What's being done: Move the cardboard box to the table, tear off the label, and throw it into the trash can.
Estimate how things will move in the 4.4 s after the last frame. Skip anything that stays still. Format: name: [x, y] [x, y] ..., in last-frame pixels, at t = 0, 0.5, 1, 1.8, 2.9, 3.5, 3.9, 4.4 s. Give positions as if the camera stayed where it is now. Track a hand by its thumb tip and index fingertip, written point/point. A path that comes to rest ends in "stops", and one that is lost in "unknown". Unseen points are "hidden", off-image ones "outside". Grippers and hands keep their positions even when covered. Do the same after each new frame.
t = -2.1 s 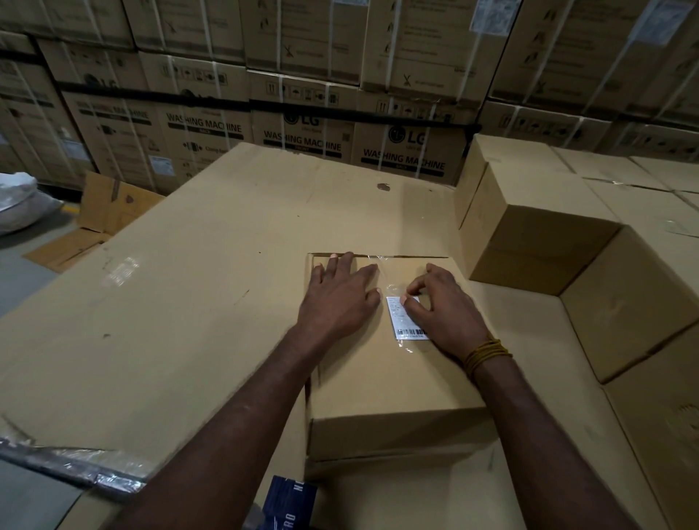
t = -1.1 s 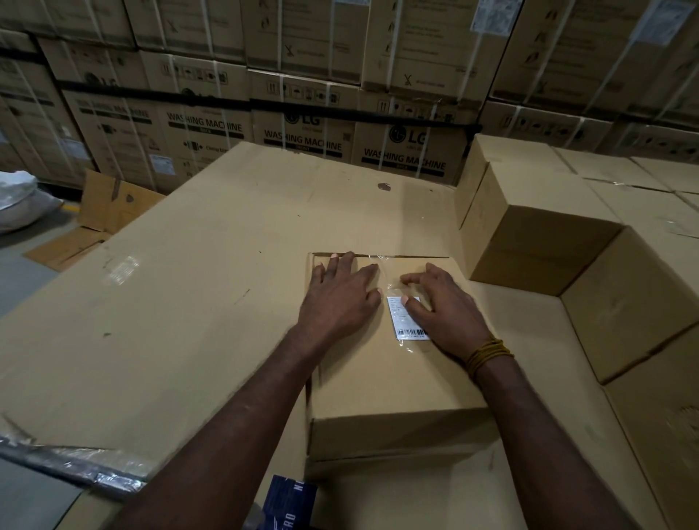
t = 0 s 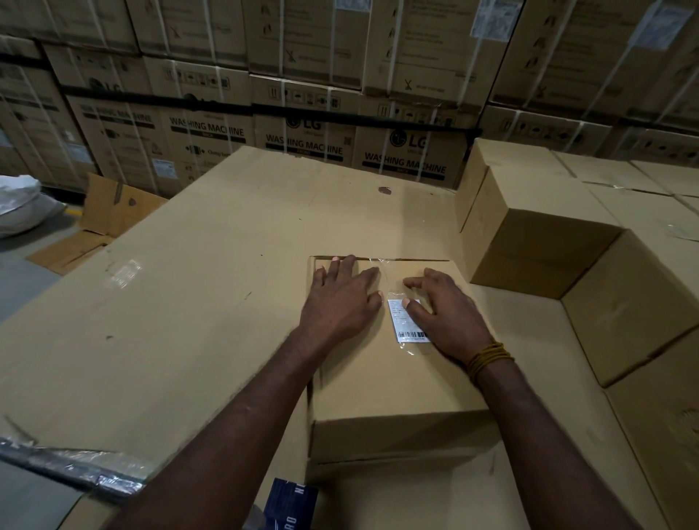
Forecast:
white barcode label: [408, 321] [408, 321] [407, 321] [407, 320] [411, 299] [367, 267] [371, 273] [375, 276]
left hand: [376, 289]/[372, 263] [374, 290]/[372, 264] [375, 290]/[372, 264] [376, 290]/[373, 264] [395, 289]/[385, 301] [352, 255]/[359, 248] [356, 260]/[364, 253] [363, 263]/[370, 256]
right hand: [408, 300]/[407, 280] [409, 295]/[403, 290] [412, 292]/[407, 293] [413, 289]/[410, 289] [445, 260]/[428, 262] [377, 378]/[396, 324] [360, 387]/[385, 327] [357, 390]/[381, 331]

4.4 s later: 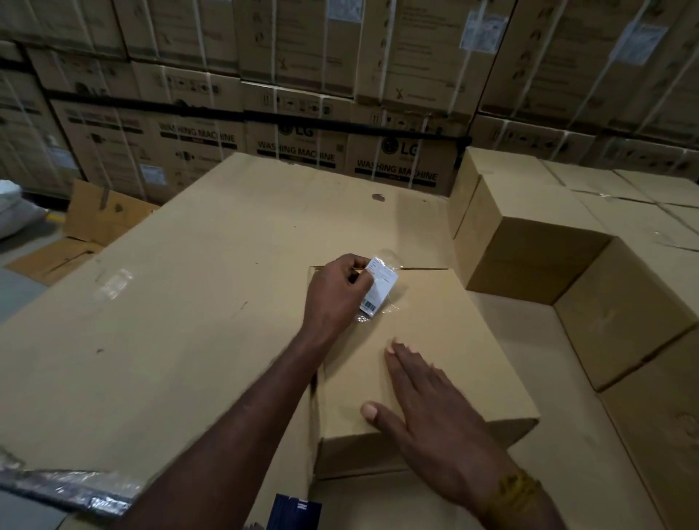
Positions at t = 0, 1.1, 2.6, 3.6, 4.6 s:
right hand: [367, 404]/[386, 342] [369, 350]/[391, 309] [372, 373]/[390, 325] [385, 390]/[399, 335] [379, 387]/[392, 334]

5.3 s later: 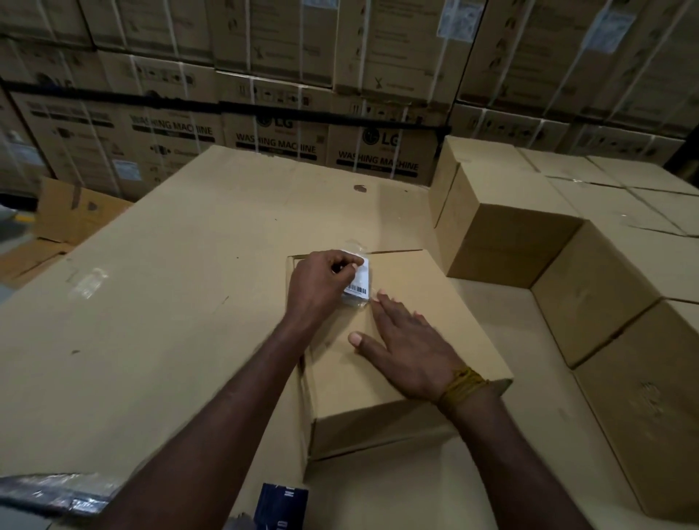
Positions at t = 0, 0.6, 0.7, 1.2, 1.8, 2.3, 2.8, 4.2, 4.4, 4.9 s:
plain cardboard box: [388, 350] [388, 350] [388, 350] [388, 350] [388, 350] [388, 350] [388, 350] [484, 323] [512, 305] [530, 282]
white barcode label: [356, 276] [358, 277] [359, 277] [360, 277] [360, 274] [353, 269] [354, 271] [450, 288] [478, 268] [505, 242]
left hand: [351, 265]/[359, 260] [351, 265]/[361, 259] [352, 265]/[361, 259] [353, 264]/[361, 260] [354, 264]/[362, 260] [342, 261]/[354, 252] [342, 264]/[356, 252] [462, 276]/[473, 269] [498, 257]/[506, 252] [531, 235]/[536, 230]
right hand: [352, 335]/[372, 295] [359, 370]/[376, 319] [362, 359]/[376, 314] [358, 348]/[373, 307] [356, 329]/[371, 294] [353, 335]/[370, 297] [412, 293]/[437, 273] [523, 327]/[532, 306] [554, 304]/[562, 287] [582, 273]/[591, 262]

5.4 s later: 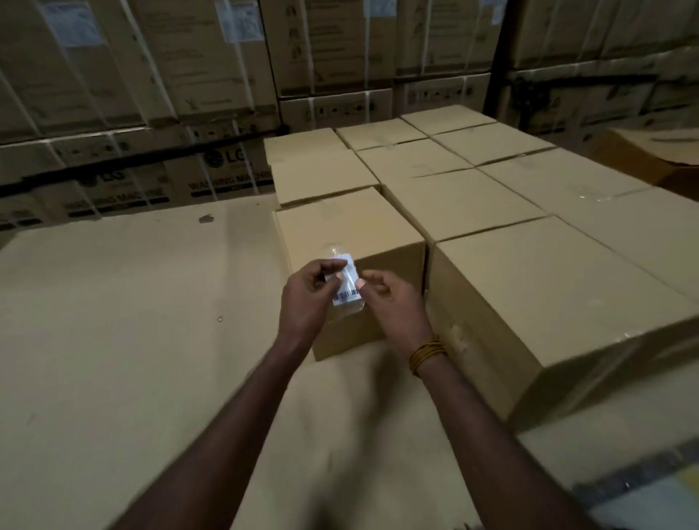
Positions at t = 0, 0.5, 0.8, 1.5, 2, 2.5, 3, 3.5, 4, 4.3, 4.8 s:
white barcode label: [345, 281] [459, 520] outside outside outside outside outside hidden hidden hidden hidden
left hand: [336, 278]/[344, 265] outside outside outside outside outside outside outside outside outside outside
right hand: [358, 284]/[361, 277] outside outside outside outside outside outside outside outside outside outside

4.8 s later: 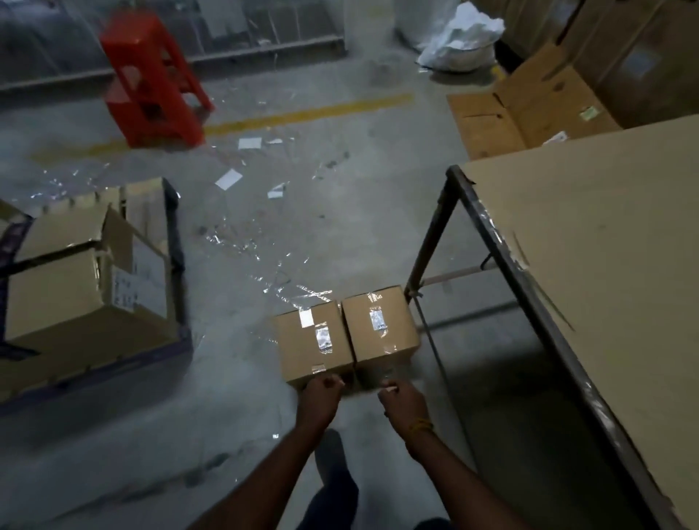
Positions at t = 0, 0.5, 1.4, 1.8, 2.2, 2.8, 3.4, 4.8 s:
taped cardboard box with label: [315, 345] [312, 339] [314, 342] [313, 296] [444, 219] outside outside outside
left hand: [340, 384]/[344, 387] [306, 334]/[300, 331] [298, 333]/[282, 324] [278, 286]/[257, 270] [388, 189]/[363, 147] unknown
right hand: [379, 395]/[376, 388] [332, 330]/[334, 325] [324, 330]/[329, 317] [322, 281]/[333, 263] [511, 214]/[546, 167] unknown

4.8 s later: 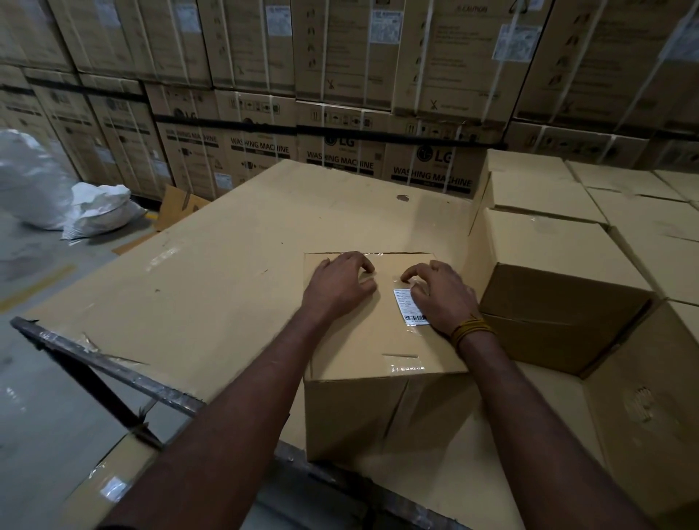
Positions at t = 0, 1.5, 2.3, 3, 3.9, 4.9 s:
right hand: [417, 286]/[405, 276] [416, 284]/[413, 272] [415, 284]/[416, 272] [415, 284]/[402, 276] [415, 285]/[420, 276] [412, 285]/[396, 280]

